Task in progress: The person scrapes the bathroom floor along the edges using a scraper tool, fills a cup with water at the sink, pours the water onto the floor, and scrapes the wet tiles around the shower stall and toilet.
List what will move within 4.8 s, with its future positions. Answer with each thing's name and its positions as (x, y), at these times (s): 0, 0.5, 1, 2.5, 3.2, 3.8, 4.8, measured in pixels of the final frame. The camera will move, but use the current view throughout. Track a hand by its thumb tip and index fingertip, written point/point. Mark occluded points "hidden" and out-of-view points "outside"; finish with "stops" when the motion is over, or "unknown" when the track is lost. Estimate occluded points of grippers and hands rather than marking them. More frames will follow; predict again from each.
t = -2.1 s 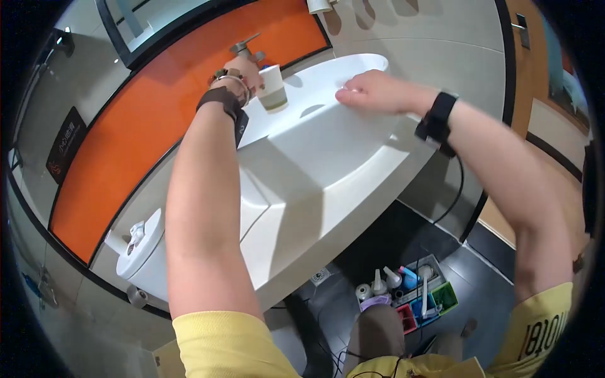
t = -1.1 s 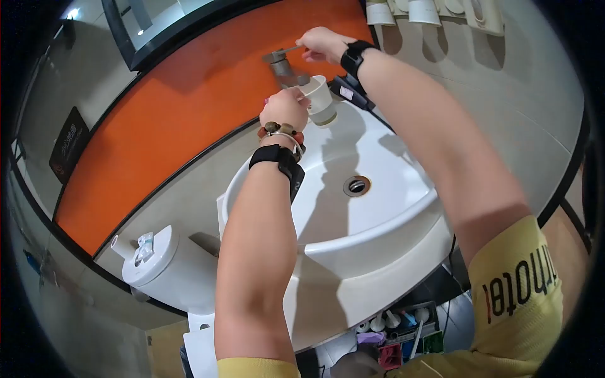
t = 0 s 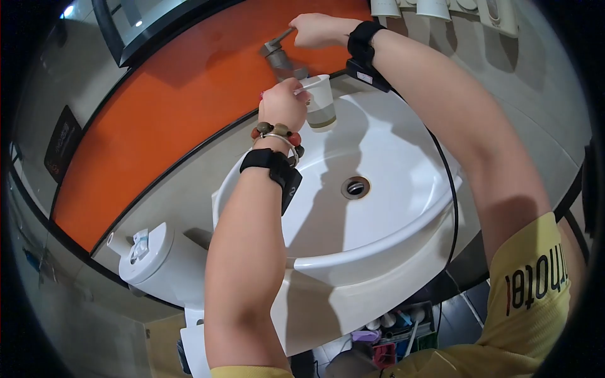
white paper cup: (319, 101) (319, 102) (348, 106) hidden outside outside outside
left hand: (306, 96)/(298, 90) (305, 95)/(300, 92) (332, 90)/(331, 94) unknown
right hand: (305, 40)/(296, 30) (309, 49)/(312, 41) (566, 278)/(563, 238) outside unknown

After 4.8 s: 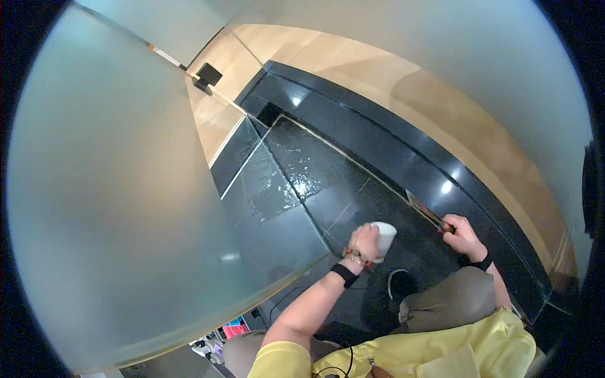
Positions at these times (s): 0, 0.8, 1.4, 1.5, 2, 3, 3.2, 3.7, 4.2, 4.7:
white paper cup: (384, 240) (277, 287) (266, 287) stops
rusty metal scraper: (427, 212) (345, 209) (315, 235) (310, 239) (298, 199) (279, 135) (269, 142) (266, 146) (264, 144) (269, 132)
frosted glass door: (132, 217) (235, 127) (266, 137) (266, 137) (240, 131) (125, 214) (130, 206) (137, 206) stops
left hand: (375, 237)/(373, 234) (276, 301)/(272, 294) (255, 297)/(248, 286) (252, 311)/(237, 292) (225, 315)/(213, 309) (160, 295)/(176, 296) (160, 294)/(176, 296) (161, 299)/(178, 300) (160, 301)/(177, 298) (156, 298)/(176, 295)
right hand: (447, 235)/(447, 231) (358, 215)/(361, 210) (329, 239)/(333, 235) (323, 244)/(328, 238) (279, 257)/(284, 251) (292, 143)/(289, 138) (286, 147)/(280, 141) (281, 140)/(276, 139) (278, 134)/(274, 133) (280, 128)/(277, 127)

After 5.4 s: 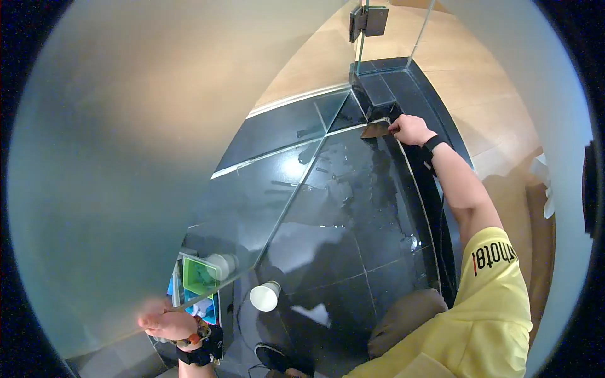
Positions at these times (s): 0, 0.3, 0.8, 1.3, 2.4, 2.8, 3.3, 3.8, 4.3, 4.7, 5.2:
rusty metal scraper: (378, 130) (379, 130) (373, 132) (381, 130) (375, 133) (376, 131) (362, 137) (383, 129) (381, 128) (385, 126) (387, 134)
frosted glass door: (151, 156) (152, 156) (150, 160) (146, 165) (146, 171) (144, 174) (146, 175) (154, 169) (151, 174) (150, 177) (147, 182)
right hand: (396, 136)/(392, 131) (398, 135)/(393, 130) (398, 136)/(390, 129) (400, 136)/(395, 129) (399, 137)/(392, 131) (399, 137)/(394, 129) (385, 141)/(378, 134) (402, 136)/(398, 130) (398, 134)/(394, 129) (400, 136)/(399, 133) (402, 140)/(402, 138)

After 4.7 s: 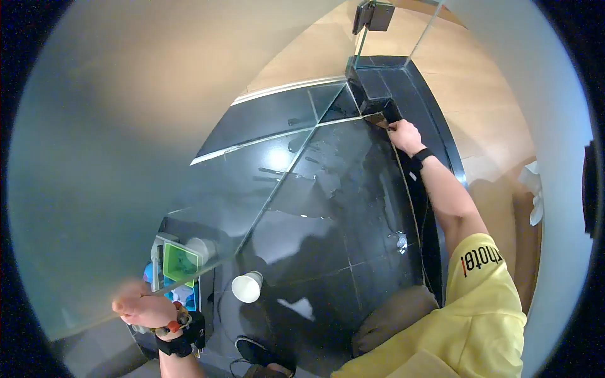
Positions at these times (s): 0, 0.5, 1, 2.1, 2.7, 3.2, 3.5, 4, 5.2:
rusty metal scraper: (379, 121) (380, 129) (383, 132) (380, 120) (382, 135) (392, 138) (380, 126) (390, 159) (376, 124)
frosted glass door: (137, 145) (137, 149) (136, 156) (133, 171) (132, 174) (130, 182) stops
right hand: (394, 132)/(392, 129) (395, 136)/(395, 134) (392, 135)/(395, 134) (396, 125)/(398, 125) (396, 136)/(398, 140) (397, 135)/(401, 138) (394, 136)/(395, 136) (401, 165)/(402, 166) (390, 133)/(388, 131)

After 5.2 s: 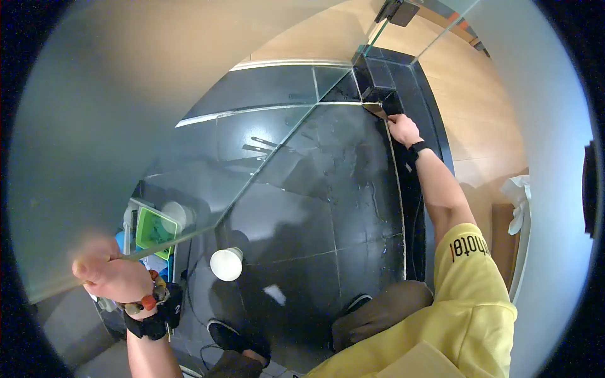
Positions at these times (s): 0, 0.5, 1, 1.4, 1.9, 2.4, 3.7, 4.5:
rusty metal scraper: (378, 112) (381, 118) (398, 178) (403, 192) (395, 173) (398, 172) (406, 206) (398, 209)
frosted glass door: (121, 115) (121, 112) (125, 113) (118, 109) (110, 121) (116, 119) (127, 111) (132, 101)
left hand: (76, 260)/(104, 253) (72, 261)/(101, 252) (71, 254)/(101, 250) (71, 245)/(98, 241) (69, 244)/(100, 243) (66, 250)/(101, 244) (70, 223)/(87, 217) (70, 222)/(90, 223)
right hand: (391, 122)/(389, 120) (392, 122)/(393, 124) (407, 180)/(406, 178) (413, 193)/(413, 197) (408, 174)/(407, 176) (407, 171)/(406, 174) (415, 218)/(415, 217) (406, 232)/(408, 225)

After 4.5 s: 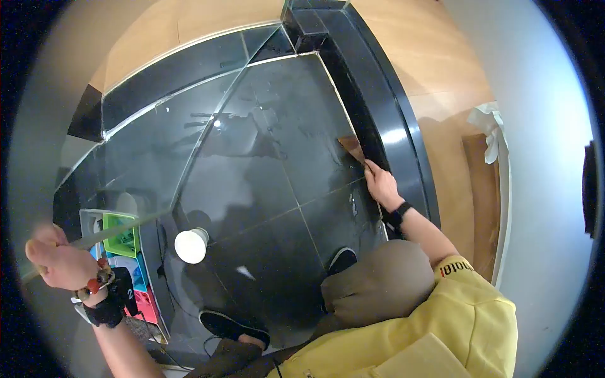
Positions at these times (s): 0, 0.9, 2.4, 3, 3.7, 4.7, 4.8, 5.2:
rusty metal scraper: (354, 149) (357, 165) (344, 122) (358, 154) (328, 82) (321, 78) (325, 84) (321, 75)
frosted glass door: (62, 112) (60, 113) (55, 114) (53, 108) (53, 104) stops
left hand: (35, 237)/(51, 234) (31, 240)/(49, 233) (29, 238)/(50, 235) (28, 240)/(52, 239) (27, 242)/(52, 241) (28, 250)/(50, 248) (29, 248)/(51, 249) (27, 248)/(50, 243)
right hand: (368, 172)/(369, 165) (367, 186)/(369, 179) (360, 139)/(358, 138) (371, 163)/(370, 159) (341, 95)/(342, 93) (331, 91)/(333, 90) (334, 97)/(336, 93) (330, 84)/(332, 83)

